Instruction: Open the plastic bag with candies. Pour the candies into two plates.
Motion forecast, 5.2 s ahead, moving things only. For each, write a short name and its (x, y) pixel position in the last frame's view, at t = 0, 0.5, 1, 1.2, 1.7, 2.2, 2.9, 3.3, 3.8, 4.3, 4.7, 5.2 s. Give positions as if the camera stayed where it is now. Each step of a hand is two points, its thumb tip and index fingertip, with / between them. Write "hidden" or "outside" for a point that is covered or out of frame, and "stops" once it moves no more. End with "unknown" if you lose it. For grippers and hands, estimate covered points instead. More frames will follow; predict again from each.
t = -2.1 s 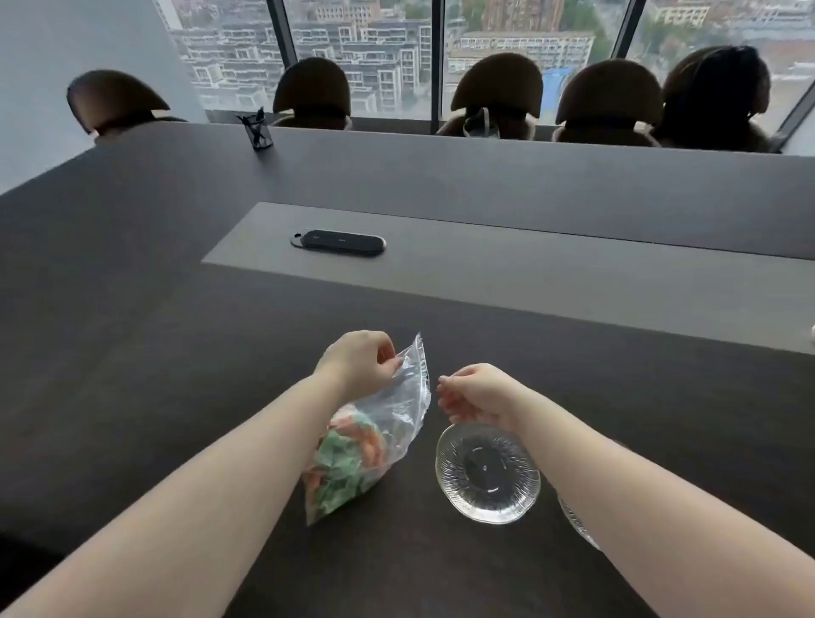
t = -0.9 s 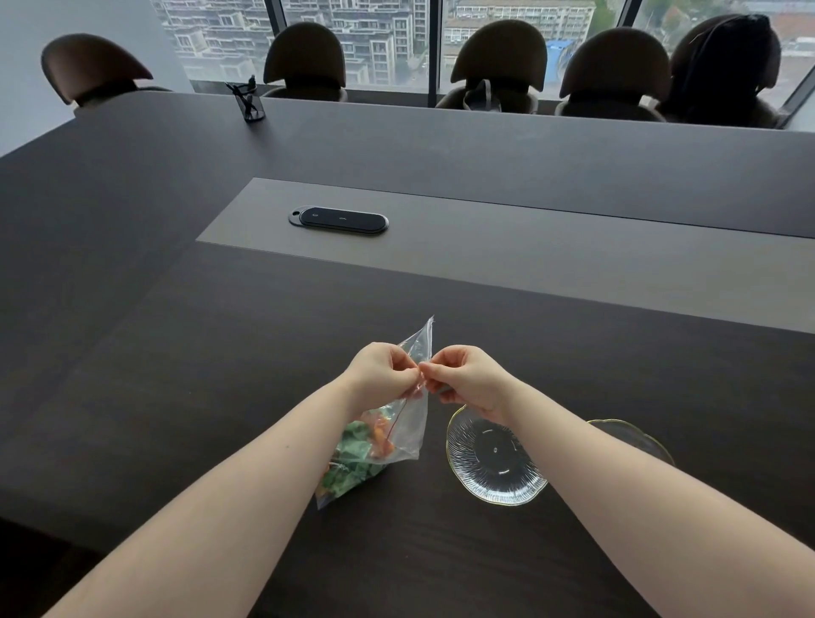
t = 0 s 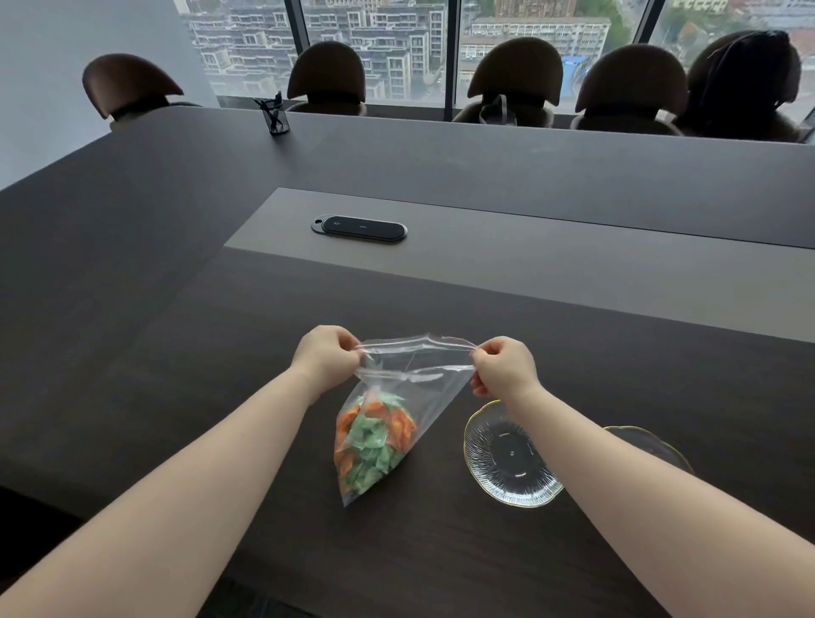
clear plastic zip bag: (391, 405) (415, 339) (479, 322) (487, 332) (547, 391) (575, 425) (563, 420) (571, 406) (590, 399) (581, 388) (616, 391) (660, 419)
left hand: (360, 350)/(362, 346) (386, 264)/(399, 270) (447, 219)/(455, 225) (445, 236)/(450, 242) (476, 367)/(475, 367) (498, 416)/(497, 423) (509, 397)/(511, 356) (511, 389)/(518, 393) (515, 404)/(526, 406) (508, 403)/(512, 405) (530, 382)/(543, 383) (602, 360)/(612, 361)
right hand: (479, 355)/(470, 359) (490, 349)/(475, 357) (472, 342)/(456, 336) (526, 344)/(493, 343) (625, 361)/(618, 377) (635, 370)/(655, 385) (601, 353)/(631, 365) (610, 335)/(643, 349) (621, 331)/(663, 342) (599, 323)/(649, 333) (663, 336)/(694, 352) (719, 377)/(748, 394)

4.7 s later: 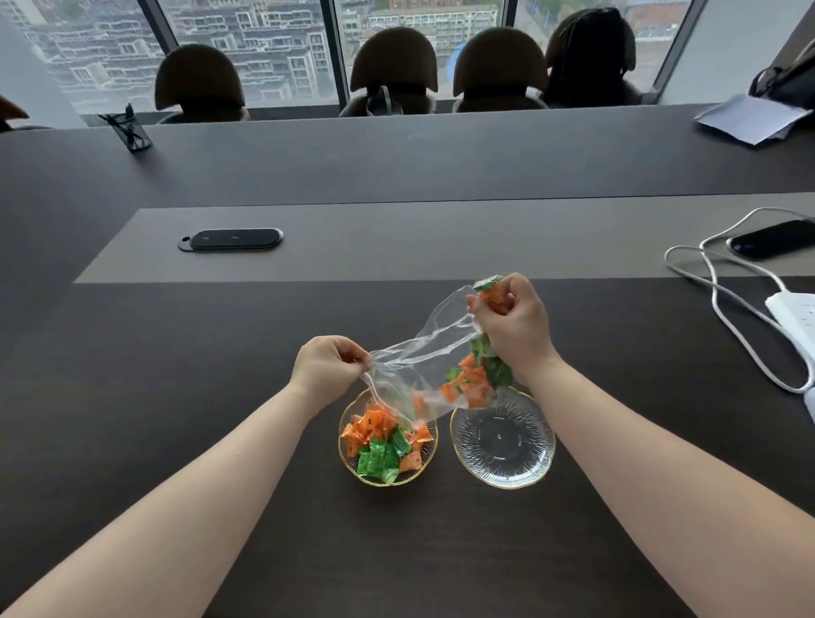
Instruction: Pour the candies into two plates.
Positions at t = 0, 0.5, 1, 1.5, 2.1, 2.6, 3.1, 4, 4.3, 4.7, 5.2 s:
clear plastic zip bag: (439, 357) (481, 375) (550, 390) (541, 390) (533, 404) (524, 393) (527, 397) (545, 381) (535, 372) (415, 334) (212, 362)
left hand: (368, 365)/(374, 364) (424, 331)/(430, 330) (493, 356)/(492, 355) (474, 412)/(473, 404) (570, 333)/(561, 322) (552, 329)/(550, 321) (533, 318)/(528, 313) (492, 300)/(491, 293) (469, 276)/(478, 273) (346, 238)/(346, 238) (164, 259)/(162, 266)
right hand: (469, 298)/(495, 308) (531, 325)/(554, 336) (613, 335)/(634, 350) (561, 340)/(601, 332) (538, 363)/(573, 327) (579, 403)/(579, 391) (602, 365)/(581, 358) (621, 319)/(595, 309) (606, 300)/(585, 293) (476, 263)/(470, 261) (271, 283)/(270, 287)

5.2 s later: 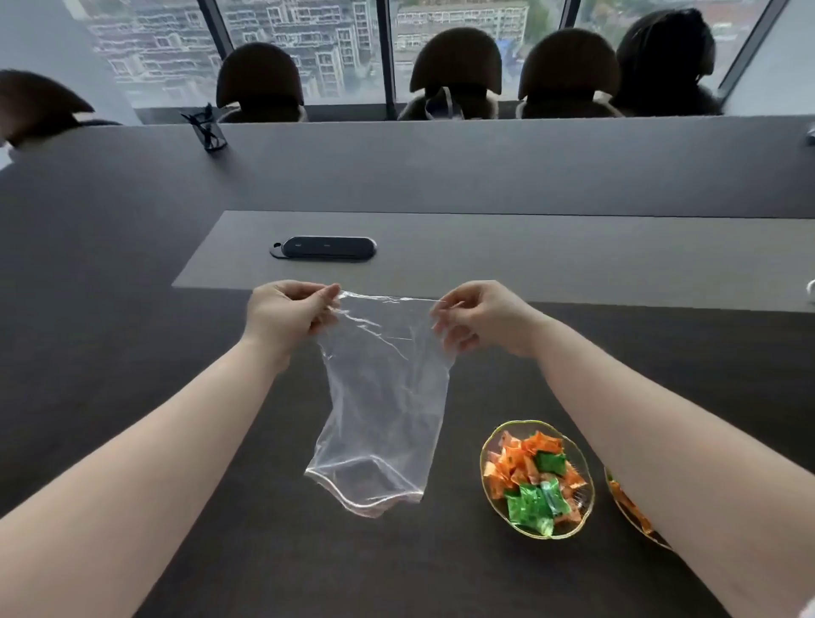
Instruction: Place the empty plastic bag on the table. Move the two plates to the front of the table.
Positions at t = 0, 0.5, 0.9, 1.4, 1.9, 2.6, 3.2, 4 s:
clear plastic zip bag: (382, 398) (360, 445) (360, 445) (360, 445) (360, 445) (360, 445) hidden hidden
gold-rimmed glass plate: (536, 479) (536, 479) (536, 479) (536, 479) (542, 477) (537, 329) (530, 247) (537, 243)
gold-rimmed glass plate: (657, 499) (657, 499) (657, 499) (657, 499) (659, 485) (641, 337) (620, 254) (639, 251)
left hand: (339, 286)/(335, 293) (338, 328)/(327, 315) (404, 350)/(400, 345) (520, 427)/(511, 410) (489, 462)/(492, 457) (495, 343)/(492, 340) (501, 267)/(495, 265) (514, 262)/(507, 264)
right hand: (443, 314)/(437, 317) (421, 330)/(426, 329) (501, 359)/(503, 361) (711, 454)/(703, 433) (723, 492)/(705, 485) (684, 364)/(678, 360) (643, 282)/(642, 279) (656, 277)/(654, 277)

